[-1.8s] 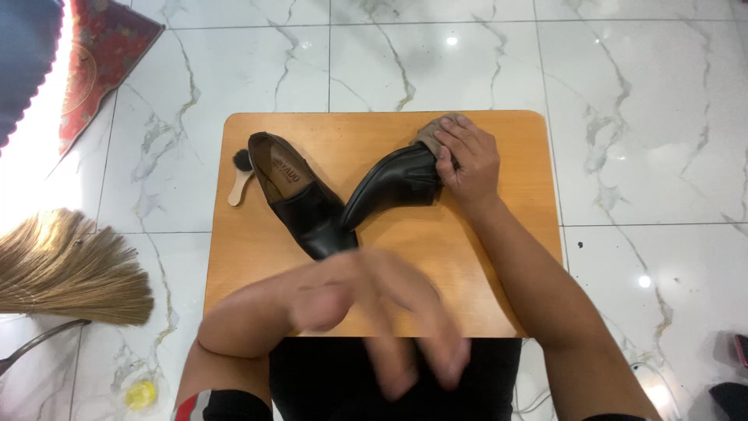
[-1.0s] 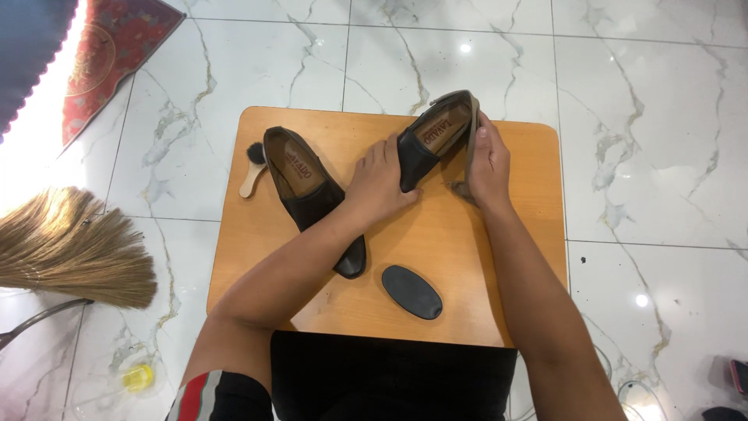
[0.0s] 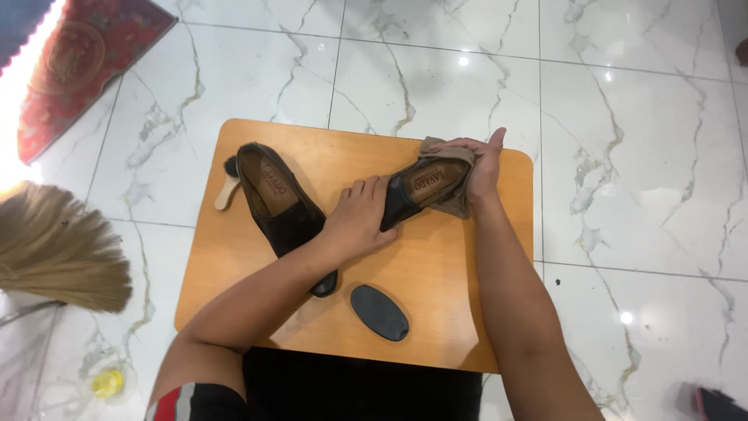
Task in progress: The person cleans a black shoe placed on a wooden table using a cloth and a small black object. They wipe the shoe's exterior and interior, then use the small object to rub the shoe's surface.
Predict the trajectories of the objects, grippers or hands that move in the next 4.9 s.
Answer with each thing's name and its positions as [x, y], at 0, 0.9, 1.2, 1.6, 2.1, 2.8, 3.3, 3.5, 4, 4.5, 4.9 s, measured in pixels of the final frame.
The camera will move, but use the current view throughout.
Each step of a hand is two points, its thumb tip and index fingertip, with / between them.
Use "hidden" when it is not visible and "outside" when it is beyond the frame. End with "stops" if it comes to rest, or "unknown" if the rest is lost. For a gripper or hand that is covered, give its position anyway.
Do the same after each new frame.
black leather slip-on shoe: [407, 194] [402, 215] [403, 203] [403, 205] [403, 200] [403, 205] stops
tan cloth: [453, 157] [464, 207] [458, 184] [450, 176] [468, 173] [462, 169] [464, 161] [458, 166] stops
left hand: [395, 229]/[386, 176] [402, 240]/[391, 191] [405, 227]/[384, 187] [408, 230]/[388, 189] [406, 226]/[394, 193] [401, 231]/[393, 195] [402, 227]/[391, 195] [402, 229]/[390, 195] [405, 231]/[390, 195] [407, 231]/[392, 189] [408, 232]/[392, 187]
right hand: [505, 133]/[438, 146] [448, 169]/[426, 190] [514, 169]/[460, 160] [501, 167]/[470, 161] [489, 182]/[485, 163] [471, 191]/[483, 175] [504, 146]/[500, 155] [475, 185]/[474, 166] [497, 168]/[459, 164] [513, 166]/[468, 171] [512, 164]/[464, 170]

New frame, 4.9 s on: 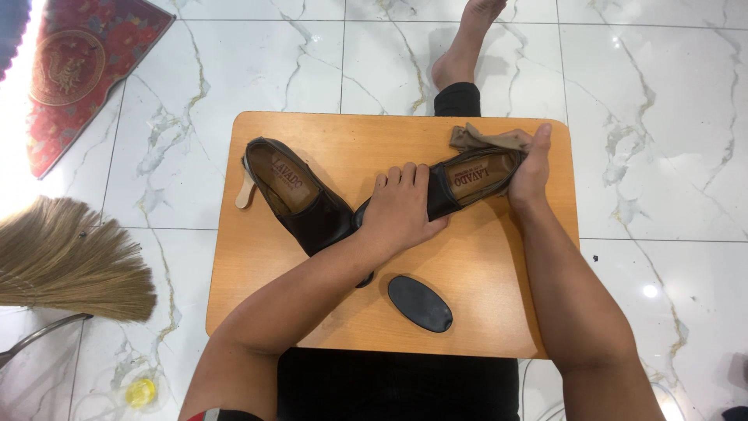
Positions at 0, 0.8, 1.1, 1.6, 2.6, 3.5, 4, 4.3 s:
black leather slip-on shoe: [439, 188] [439, 190] [439, 190] [439, 188] [437, 188] [439, 174] [441, 169] [441, 161]
tan cloth: [486, 139] [488, 140] [487, 140] [487, 138] [493, 138] [495, 154] [491, 144] [485, 152]
left hand: [445, 218]/[422, 171] [447, 217]/[421, 169] [444, 218]/[421, 169] [447, 217]/[420, 168] [444, 216]/[419, 167] [446, 207]/[415, 162] [442, 217]/[416, 158] [438, 196]/[414, 153]
right hand: [556, 129]/[498, 142] [550, 129]/[502, 141] [549, 130]/[507, 145] [543, 127]/[504, 142] [533, 162]/[517, 133] [501, 162]/[500, 135] [514, 143]/[498, 122] [488, 156]/[477, 125]

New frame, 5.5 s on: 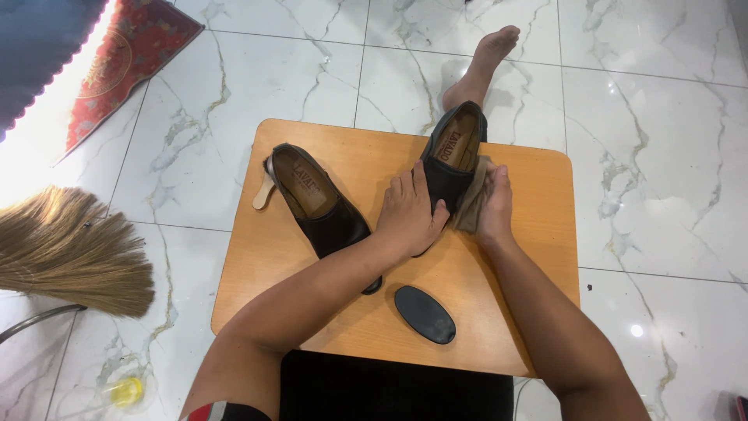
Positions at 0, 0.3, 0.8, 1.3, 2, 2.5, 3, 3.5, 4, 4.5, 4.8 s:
tan cloth: [473, 194] [480, 191] [472, 199] [473, 205] [477, 201] [477, 205] [476, 206] [475, 208] [471, 210] [481, 170] [491, 157]
left hand: [441, 202]/[419, 162] [444, 205]/[424, 163] [441, 206]/[422, 163] [452, 226]/[423, 164] [450, 225]/[425, 165] [450, 224]/[425, 163] [450, 224]/[426, 163] [451, 222]/[426, 163] [454, 221]/[425, 163] [451, 195]/[441, 208] [455, 187]/[425, 166]
right hand: [506, 167]/[470, 152] [515, 167]/[483, 150] [502, 172]/[480, 166] [500, 173]/[483, 177] [502, 170]/[491, 162] [501, 167]/[488, 167] [498, 167]/[488, 167] [493, 168]/[485, 167] [490, 173]/[483, 168] [460, 223]/[448, 187] [476, 197]/[467, 165]

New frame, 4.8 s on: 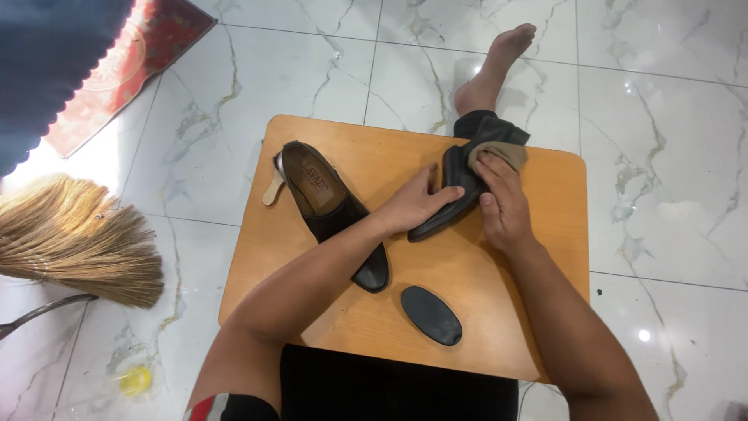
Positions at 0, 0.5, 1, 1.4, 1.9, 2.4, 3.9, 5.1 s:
black leather slip-on shoe: [465, 179] [471, 186] [476, 185] [475, 182] [471, 184] [469, 187] [500, 182] [497, 189]
tan cloth: [500, 154] [485, 181] [474, 185] [487, 169] [503, 161] [501, 161] [510, 167] [519, 177]
left hand: [463, 184]/[433, 164] [432, 227]/[439, 182] [423, 224]/[431, 186] [430, 225]/[437, 190] [444, 222]/[443, 180] outside [431, 212]/[444, 188] [458, 207]/[461, 186]
right hand: [485, 195]/[476, 163] [476, 231]/[451, 203] [462, 244]/[440, 202] [479, 225]/[460, 183] [483, 202]/[471, 170] [486, 196]/[472, 171] [495, 200]/[478, 179] [510, 256]/[481, 202]

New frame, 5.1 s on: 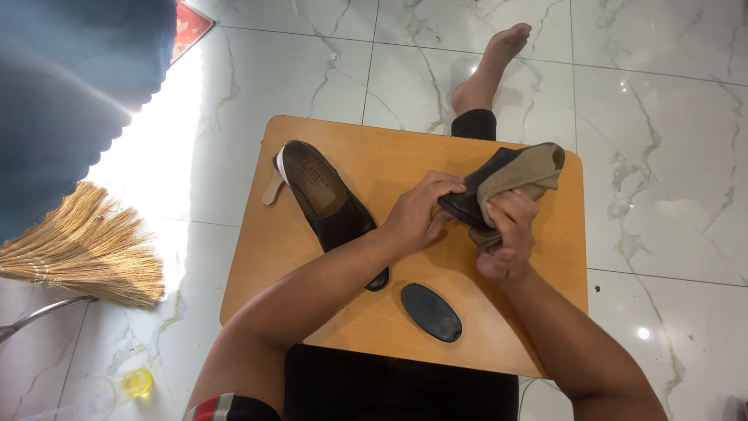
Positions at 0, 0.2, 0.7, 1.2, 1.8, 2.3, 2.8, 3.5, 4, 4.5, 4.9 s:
black leather slip-on shoe: [498, 187] [501, 190] [497, 199] [497, 206] [490, 197] [496, 212] [463, 183] [461, 186] stops
tan cloth: [520, 175] [525, 167] [513, 178] [515, 192] [487, 201] [499, 212] [535, 194] [488, 196] [493, 188] [495, 198] [496, 194]
left hand: [459, 206]/[462, 184] [462, 213]/[466, 192] [462, 224]/[465, 200] [466, 239]/[466, 210] [477, 242]/[474, 222] [452, 218]/[456, 169] [432, 212]/[429, 183] [458, 219]/[437, 189] [445, 208]/[436, 190] [445, 203]/[455, 183] [457, 208]/[453, 182]
right hand: [512, 254]/[483, 200] [527, 231]/[498, 181] [527, 246]/[500, 190] [523, 289]/[487, 225] [455, 264]/[464, 258] [605, 210]/[586, 230] [578, 158]/[560, 187] [491, 181]/[481, 167] [496, 162]/[485, 171] [522, 160]/[500, 158] [522, 161]/[504, 160]

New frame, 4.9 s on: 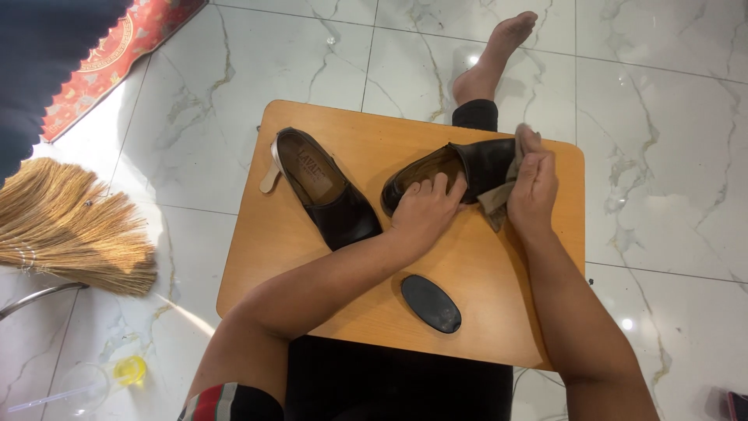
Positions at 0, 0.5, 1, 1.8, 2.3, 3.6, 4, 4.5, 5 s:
black leather slip-on shoe: [463, 174] [462, 175] [463, 175] [465, 174] [468, 175] [494, 191] [469, 179] [457, 172] [455, 171]
tan cloth: [505, 187] [514, 168] [516, 176] [519, 176] [538, 174] [528, 157] [528, 166] [494, 151] [499, 155]
left hand: [462, 199]/[459, 172] [462, 201]/[454, 178] [461, 202]/[454, 180] [465, 202]/[456, 183] [467, 208]/[459, 187] [484, 219]/[474, 199] [467, 206]/[460, 190] [454, 204]/[453, 183] [443, 198]/[447, 184]
right hand: [535, 154]/[515, 151] [525, 157]/[512, 160] [527, 153]/[528, 130] [561, 141]/[531, 142] [585, 145]/[541, 135] [605, 147]/[576, 160] [560, 146]/[537, 165] [494, 175]/[485, 157] [503, 169]/[510, 144]

